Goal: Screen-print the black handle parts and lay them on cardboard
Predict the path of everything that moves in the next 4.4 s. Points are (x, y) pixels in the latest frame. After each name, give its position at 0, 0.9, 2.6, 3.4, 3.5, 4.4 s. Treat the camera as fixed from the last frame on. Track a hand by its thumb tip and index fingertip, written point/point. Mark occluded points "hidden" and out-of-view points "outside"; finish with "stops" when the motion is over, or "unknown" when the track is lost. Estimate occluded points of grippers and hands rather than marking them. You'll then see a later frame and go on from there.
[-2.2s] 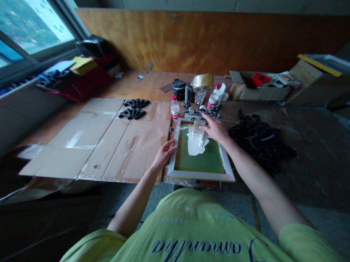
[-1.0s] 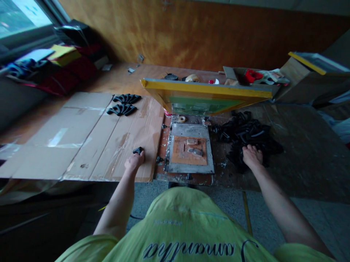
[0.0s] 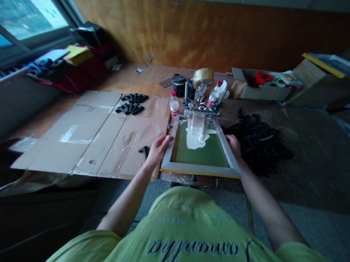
screen printing frame with green mesh: (200, 147) (195, 148) (222, 99) (211, 127) (202, 145) (197, 147)
ink squeegee: (197, 123) (199, 145) hidden (200, 111) (200, 111) (197, 146)
left hand: (169, 137)/(173, 138) (175, 151)/(173, 146) (143, 154)/(140, 160) (158, 115)/(173, 119) (164, 133)/(173, 136) (175, 151)/(172, 145)

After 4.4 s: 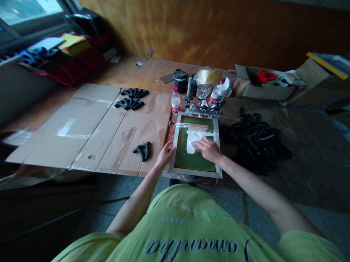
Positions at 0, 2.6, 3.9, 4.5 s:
screen printing frame with green mesh: (197, 145) (205, 141) (198, 146) (225, 95)
ink squeegee: (200, 144) (204, 115) (200, 126) hidden
left hand: (176, 148)/(174, 142) (169, 126)/(176, 128) (175, 144)/(173, 138) (171, 110)/(179, 111)
right hand: (202, 147)/(199, 148) (217, 143)/(214, 140) (200, 128)/(201, 116) (201, 146)/(204, 146)

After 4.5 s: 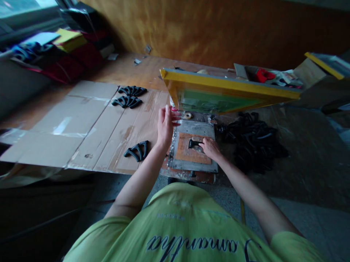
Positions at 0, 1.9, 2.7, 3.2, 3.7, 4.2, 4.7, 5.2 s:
screen printing frame with green mesh: (223, 93) (202, 142) (195, 143) (196, 144) (221, 95) (225, 95) stops
ink squeegee: hidden (202, 116) (201, 141) (198, 125) hidden hidden hidden hidden
black handle part: (196, 144) (127, 158) stops
black handle part: hidden hidden hidden hidden (196, 144) (179, 148) (145, 157) (121, 162)
left hand: (169, 108)/(177, 109) (165, 126)/(173, 129) (174, 146)/(172, 140) (174, 142)/(171, 136) (165, 93)/(175, 97) (182, 148)/(184, 154) unknown

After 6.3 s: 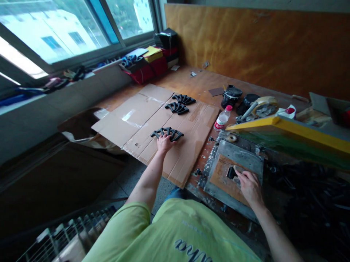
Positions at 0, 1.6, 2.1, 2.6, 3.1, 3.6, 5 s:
screen printing frame with green mesh: (298, 140) (286, 136) (233, 173) (233, 171) (233, 172) (276, 158) (298, 137)
ink squeegee: hidden hidden (267, 171) (257, 197) (259, 180) (283, 141) (283, 141)
black handle part: (178, 135) (180, 122) stops
black handle part: (173, 133) (176, 121) stops
black handle part: (167, 132) (172, 119) stops
black handle part: (161, 132) (168, 118) stops
black handle part: (156, 134) (162, 118) stops
black handle part: (232, 173) (236, 175) hidden hidden hidden (239, 177) (180, 154)
left hand: (176, 142)/(172, 137) (234, 123)/(239, 125) (214, 168)/(209, 156) (212, 168)/(209, 159) (214, 169)/(210, 159) (234, 133)/(236, 136) (186, 159)/(178, 160)
right hand: (241, 177)/(235, 171) (231, 190)/(226, 181) (255, 163)/(264, 153) (243, 186)/(239, 186) (240, 174)/(239, 168) (263, 176)/(265, 178) (274, 177)/(274, 168)

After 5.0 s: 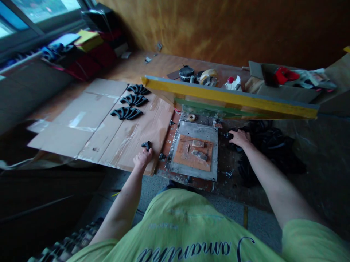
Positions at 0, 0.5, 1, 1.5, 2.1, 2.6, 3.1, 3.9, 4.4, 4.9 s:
screen printing frame with green mesh: (221, 101) (221, 101) (221, 101) (198, 149) (195, 148) (195, 148) (216, 121) (230, 99) (230, 99) (204, 143)
ink squeegee: (202, 106) (202, 106) (202, 106) (202, 106) (192, 154) (195, 150) (202, 105) stops
black handle part: (147, 146) (146, 146) (144, 147) (138, 151) stops
black handle part: hidden (249, 149) (192, 148) hidden hidden hidden (197, 150) (169, 153) (123, 157) (123, 157)
left hand: (151, 149)/(147, 152) (150, 146)/(144, 151) (159, 97)/(171, 103) (169, 136)/(173, 135) (174, 149)/(171, 140) (174, 148)/(171, 140) (160, 107)/(172, 110) unknown
right hand: (229, 141)/(229, 134) (247, 144)/(248, 142) (195, 149)/(190, 147) (214, 146)/(212, 141) (199, 154)/(194, 155) (193, 153)/(192, 150) (221, 131)/(222, 132) (232, 153)/(225, 152) (200, 150)/(196, 147) (227, 136)/(222, 132)

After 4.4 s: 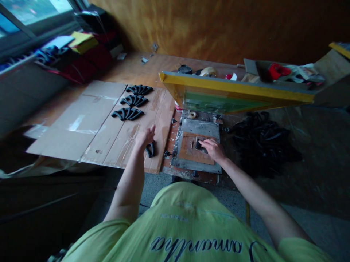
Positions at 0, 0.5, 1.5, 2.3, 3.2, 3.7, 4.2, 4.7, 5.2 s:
screen printing frame with green mesh: (230, 94) (208, 138) (198, 143) (229, 93) (233, 92) (233, 92) (202, 144) (197, 144) (197, 144)
ink squeegee: (207, 100) (207, 100) (197, 150) hidden hidden hidden (204, 120) (199, 143) (201, 144)
black handle part: (201, 145) hidden hidden (199, 144) (137, 151) (134, 152) stops
left hand: (158, 119)/(159, 124) (169, 127)/(177, 129) (177, 148)/(175, 142) (166, 93)/(177, 95) (144, 148)/(144, 154) (158, 99)/(166, 104) (172, 134)/(177, 134) (177, 148)/(175, 142) (178, 148)/(175, 142)
right hand: (203, 145)/(199, 142) (229, 129)/(224, 126) (202, 150)/(200, 151) (205, 143)/(209, 144) (233, 140)/(233, 137) (202, 141)/(207, 141) unknown

